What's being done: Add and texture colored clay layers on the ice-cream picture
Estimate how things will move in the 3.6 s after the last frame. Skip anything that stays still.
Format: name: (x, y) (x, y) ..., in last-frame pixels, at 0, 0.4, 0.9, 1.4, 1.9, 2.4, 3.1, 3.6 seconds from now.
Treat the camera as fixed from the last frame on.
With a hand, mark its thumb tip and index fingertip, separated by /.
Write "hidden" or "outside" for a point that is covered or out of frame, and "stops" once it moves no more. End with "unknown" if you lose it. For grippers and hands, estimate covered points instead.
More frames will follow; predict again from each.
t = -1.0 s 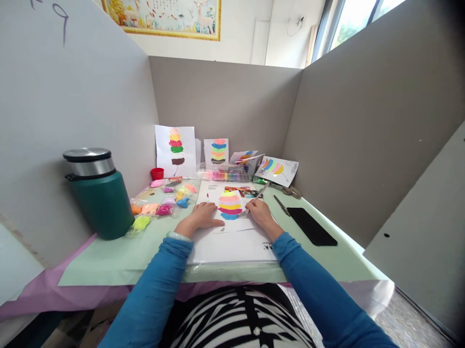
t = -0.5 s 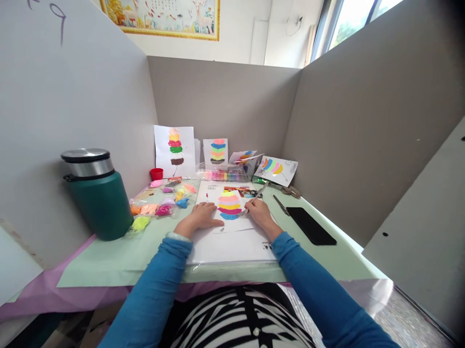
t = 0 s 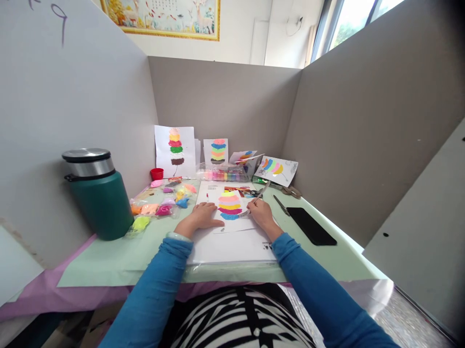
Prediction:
thin gray clay sculpting tool: (256, 198) (254, 199) (249, 200) (255, 199) (254, 200) (249, 197) (230, 194) hidden
left hand: (223, 224)/(218, 209) (223, 224)/(218, 209) (223, 224)/(218, 209) (223, 224)/(218, 209) (223, 225)/(218, 209) (224, 213)/(220, 199) (222, 205)/(224, 206) (218, 215)/(216, 212)
right hand: (250, 204)/(247, 209) (246, 205)/(244, 210) (237, 205)/(236, 212) (248, 205)/(247, 211) (246, 206)/(244, 212) (242, 205)/(248, 214) (221, 201)/(219, 201) unknown

